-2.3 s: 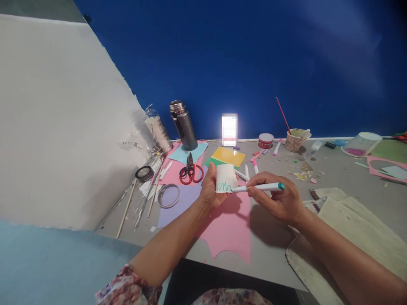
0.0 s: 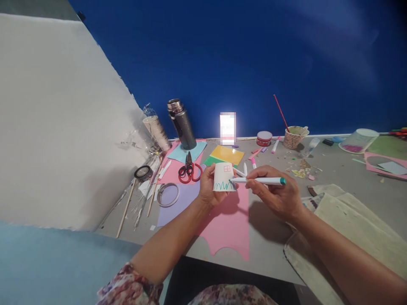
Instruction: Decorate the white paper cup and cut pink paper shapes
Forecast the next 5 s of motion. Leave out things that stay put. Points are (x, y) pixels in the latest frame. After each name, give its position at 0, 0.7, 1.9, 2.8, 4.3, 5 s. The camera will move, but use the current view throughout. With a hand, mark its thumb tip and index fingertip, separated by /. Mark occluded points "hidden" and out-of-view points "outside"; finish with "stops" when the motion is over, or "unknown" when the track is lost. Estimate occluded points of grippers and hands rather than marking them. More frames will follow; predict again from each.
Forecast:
white paper cup with drawings: (224, 177) (226, 174) (278, 152) (233, 171) stops
white marker with teal end: (259, 180) (269, 164) hidden (265, 157) (272, 155) (272, 156)
left hand: (216, 163)/(232, 164) (217, 161)/(224, 161) (195, 151)/(228, 155) (231, 182)/(229, 157) (239, 187)/(237, 163) (237, 183)/(232, 160)
right hand: (250, 180)/(248, 183) (260, 161)/(255, 159) (289, 147)/(275, 136) (258, 162)/(255, 153) (270, 149)/(267, 154) (269, 149)/(267, 156)

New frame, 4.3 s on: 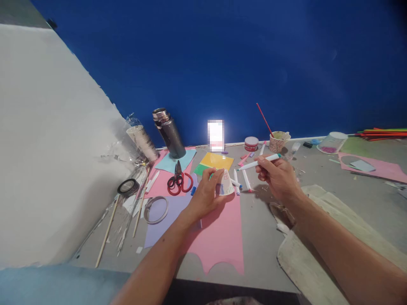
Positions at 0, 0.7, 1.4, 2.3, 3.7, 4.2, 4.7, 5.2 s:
white marker with teal end: (259, 162) (259, 163) (260, 164) (250, 176) (248, 181) (250, 178) (253, 177) (255, 178)
left hand: (230, 195)/(226, 171) (228, 192)/(221, 168) (220, 191)/(221, 170) (228, 191)/(221, 170) stops
right hand: (257, 157)/(255, 161) (256, 157)/(255, 163) (255, 157)/(256, 164) (242, 176)/(243, 179) (242, 181)/(242, 185) (244, 178)/(243, 181) (246, 176)/(246, 179) (246, 177)/(247, 182)

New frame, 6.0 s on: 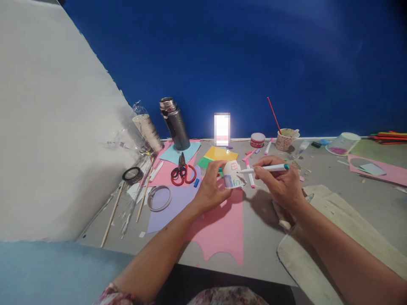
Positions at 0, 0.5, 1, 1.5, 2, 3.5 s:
white paper cup with drawings: (233, 175) (231, 174) (231, 186) stops
white marker with teal end: (264, 169) (269, 165) (266, 159) (267, 158) (259, 160) (254, 165)
teal marker cap: (220, 170) hidden hidden hidden (220, 167) (233, 166)
right hand: (256, 167)/(255, 173) (257, 163)/(255, 163) (258, 159)/(255, 157) (260, 155)/(257, 158) (256, 154)/(255, 162) (254, 161)/(249, 163)

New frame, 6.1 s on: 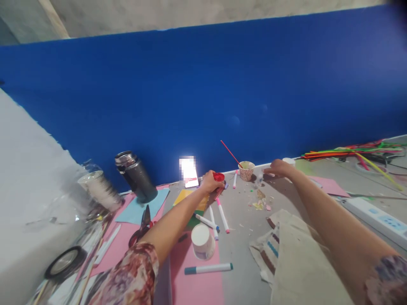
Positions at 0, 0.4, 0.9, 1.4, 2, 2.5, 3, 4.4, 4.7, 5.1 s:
small white glue bottle: hidden hidden hidden hidden (227, 241) (202, 281) (200, 277) (201, 283) (205, 289) (201, 286)
left hand: (224, 186)/(217, 173) (189, 173)/(201, 174) (159, 218)/(160, 232) (142, 256)/(143, 271) (227, 262)/(221, 239) (206, 293)/(215, 283) (208, 288)/(212, 264) (212, 282)/(208, 272) (216, 294)/(213, 278) (211, 285)/(209, 274)
right hand: (261, 168)/(270, 169) (233, 155)/(236, 149) (231, 159)/(233, 154) (265, 150)/(265, 151) (225, 217)/(225, 223) (232, 212)/(227, 207) (219, 296)/(214, 265) (215, 285)/(213, 280) (216, 261)/(223, 302) (215, 274)/(220, 300)

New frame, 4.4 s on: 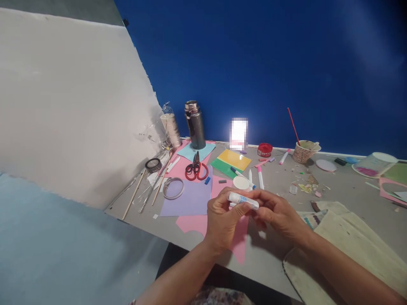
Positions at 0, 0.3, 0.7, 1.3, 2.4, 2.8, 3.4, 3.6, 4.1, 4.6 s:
white paper cup with drawings: (241, 184) (241, 184) (241, 184) (241, 184) (240, 187) (240, 187) (232, 180) stops
small white glue bottle: (244, 201) (247, 205) (244, 202) (244, 201) (277, 175) (276, 181) stops
red paintbrush: (293, 125) (293, 125) (293, 125) (293, 125) (293, 125) (293, 125) (293, 123) (287, 124) (330, 120) (323, 129)
left hand: (253, 204)/(249, 199) (258, 209)/(255, 202) (254, 204)/(250, 200) (252, 203)/(250, 198) (241, 196)/(235, 173) (242, 193)/(241, 179) (235, 182)/(229, 170) (233, 182)/(226, 169) (235, 182)/(227, 169) (236, 181)/(228, 169)
right hand: (255, 207)/(248, 208) (258, 196)/(252, 222) (255, 202)/(250, 220) (250, 211)/(252, 206) (275, 183)/(277, 182) (272, 188)/(274, 187) (295, 124)/(305, 119) (281, 124)/(287, 122) (313, 126)/(318, 124) (314, 130)/(319, 128)

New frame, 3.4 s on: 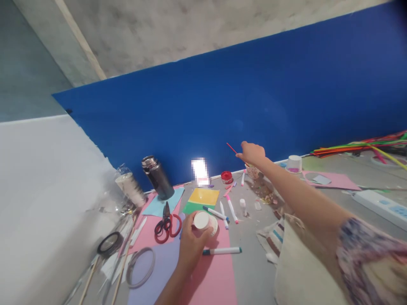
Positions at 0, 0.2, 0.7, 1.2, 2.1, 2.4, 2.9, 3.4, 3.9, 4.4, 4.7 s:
red paintbrush: (237, 153) (234, 153) (258, 144) (258, 151) (262, 150) (273, 142) (281, 143) (258, 152) (235, 161) stops
right hand: (237, 154)/(243, 148) (230, 155)/(234, 152) (251, 151)/(254, 148) (253, 153)/(256, 150) (258, 148)/(260, 154) (270, 137)/(270, 146) (279, 138)/(277, 146) unknown

